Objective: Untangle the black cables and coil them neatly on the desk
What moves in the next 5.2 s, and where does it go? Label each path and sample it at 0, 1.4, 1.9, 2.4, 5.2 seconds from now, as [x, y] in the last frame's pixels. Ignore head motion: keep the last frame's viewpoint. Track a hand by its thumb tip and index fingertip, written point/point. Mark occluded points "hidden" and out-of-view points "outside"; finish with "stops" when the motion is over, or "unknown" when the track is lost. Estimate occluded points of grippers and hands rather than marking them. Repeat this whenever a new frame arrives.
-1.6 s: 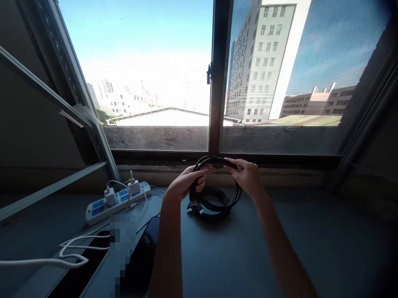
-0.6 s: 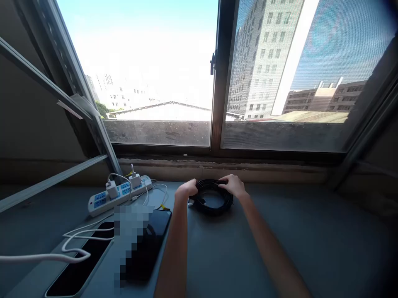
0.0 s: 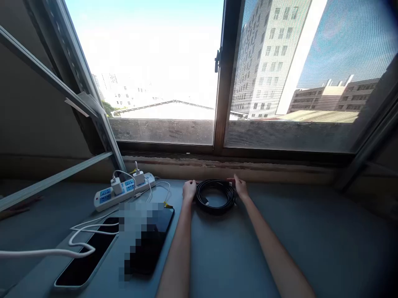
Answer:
bundle of coiled black cables: [215, 199] [215, 199] [215, 199] [216, 199] [202, 195]
left hand: [199, 182]/[196, 182] [193, 179]/[192, 181] [197, 180]/[196, 183] [206, 186]/[204, 182] unknown
right hand: [229, 175]/[227, 180] [230, 179]/[229, 181] [228, 178]/[228, 182] [224, 188]/[225, 182] [204, 157]/[220, 158]

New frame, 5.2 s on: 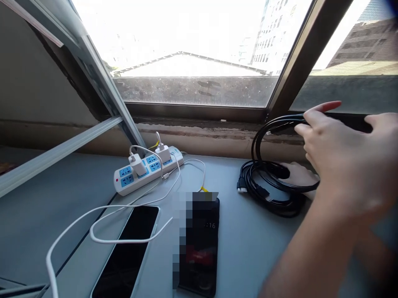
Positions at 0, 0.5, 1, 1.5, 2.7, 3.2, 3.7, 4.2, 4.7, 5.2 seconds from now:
black HDMI cable: hidden [310, 142] [305, 152] [369, 229] outside [387, 149] [350, 117] [350, 135] [362, 137] [383, 156]
bundle of coiled black cables: [275, 188] [341, 204] [391, 216] [395, 217] stops

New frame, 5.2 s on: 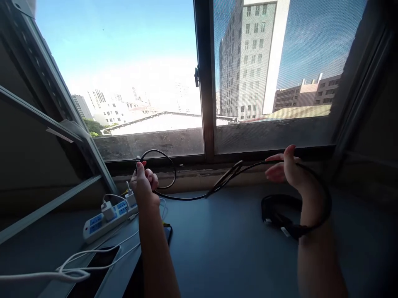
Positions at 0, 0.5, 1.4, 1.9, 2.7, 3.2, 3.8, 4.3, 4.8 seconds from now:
black HDMI cable: [224, 180] [219, 189] [244, 214] [255, 221] [257, 225] [226, 198] [219, 178] [225, 173] [216, 173]
left hand: [141, 161]/[148, 164] [168, 158]/[168, 165] [169, 163]/[162, 170] [214, 182]/[205, 172] [227, 187]/[219, 186] [183, 155]/[172, 172] [186, 162]/[181, 149] [226, 172]/[230, 173] [228, 173]/[224, 164]
right hand: [289, 142]/[265, 159] [232, 166]/[222, 156] [287, 153]/[279, 170] [262, 157]/[248, 168] [252, 157]/[238, 164] [229, 162]/[224, 161] [237, 164]/[238, 148] [236, 157]/[234, 146] [231, 168]/[228, 150]

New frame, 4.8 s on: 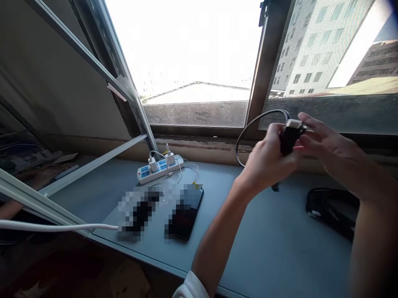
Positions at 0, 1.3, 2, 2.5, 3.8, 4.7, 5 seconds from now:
black HDMI cable: [271, 142] [277, 194] [268, 185] [282, 169] [275, 157] [307, 142] [291, 133]
left hand: [294, 144]/[288, 133] [300, 139]/[300, 144] [300, 176]/[276, 122] [277, 139]/[275, 151] [245, 127]/[239, 148] [271, 145]/[280, 159] [259, 125]/[255, 135]
right hand: [302, 137]/[295, 117] [268, 160]/[261, 156] [276, 145]/[271, 144] [289, 150]/[286, 131] [287, 144]/[293, 142] [330, 136]/[357, 173] [323, 121]/[340, 149]

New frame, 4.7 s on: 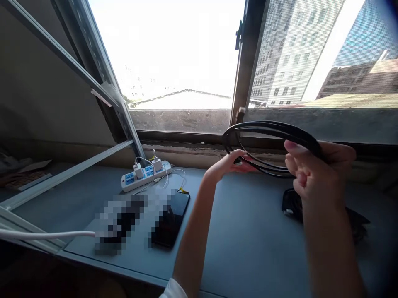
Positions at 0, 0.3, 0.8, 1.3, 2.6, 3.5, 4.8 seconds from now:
black HDMI cable: [272, 149] [261, 141] [249, 154] [248, 149] [277, 143] [260, 160] [292, 177]
left hand: [247, 151]/[255, 163] [236, 134]/[233, 143] [221, 127]/[228, 146] [222, 127]/[227, 135] [200, 127]/[175, 121] [210, 126]/[204, 117] [181, 127]/[161, 118]
right hand: [283, 144]/[304, 174] [281, 132]/[296, 154] [279, 129]/[274, 126] [288, 128]/[284, 128] [353, 123]/[359, 118] [363, 121]/[351, 130] outside

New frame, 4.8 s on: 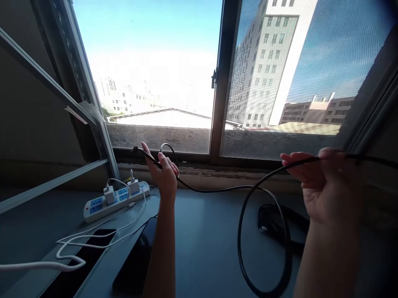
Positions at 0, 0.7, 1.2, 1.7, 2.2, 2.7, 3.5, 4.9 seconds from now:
black HDMI cable: [255, 199] [235, 189] [221, 211] [219, 194] [222, 185] [210, 186] [226, 182] [211, 178]
left hand: [163, 151]/[143, 142] [159, 153]/[135, 139] [178, 156]/[163, 140] [165, 158]/[155, 146] [163, 147]/[144, 136] [114, 149]/[95, 129] [200, 168]/[201, 167] [205, 170]/[208, 169]
right hand: [320, 155]/[317, 159] [254, 163]/[245, 168] [214, 200]/[203, 205] [318, 234]/[302, 250] [274, 172]/[262, 173] [243, 165]/[231, 163] [254, 154]/[251, 156] [220, 171]/[213, 167]

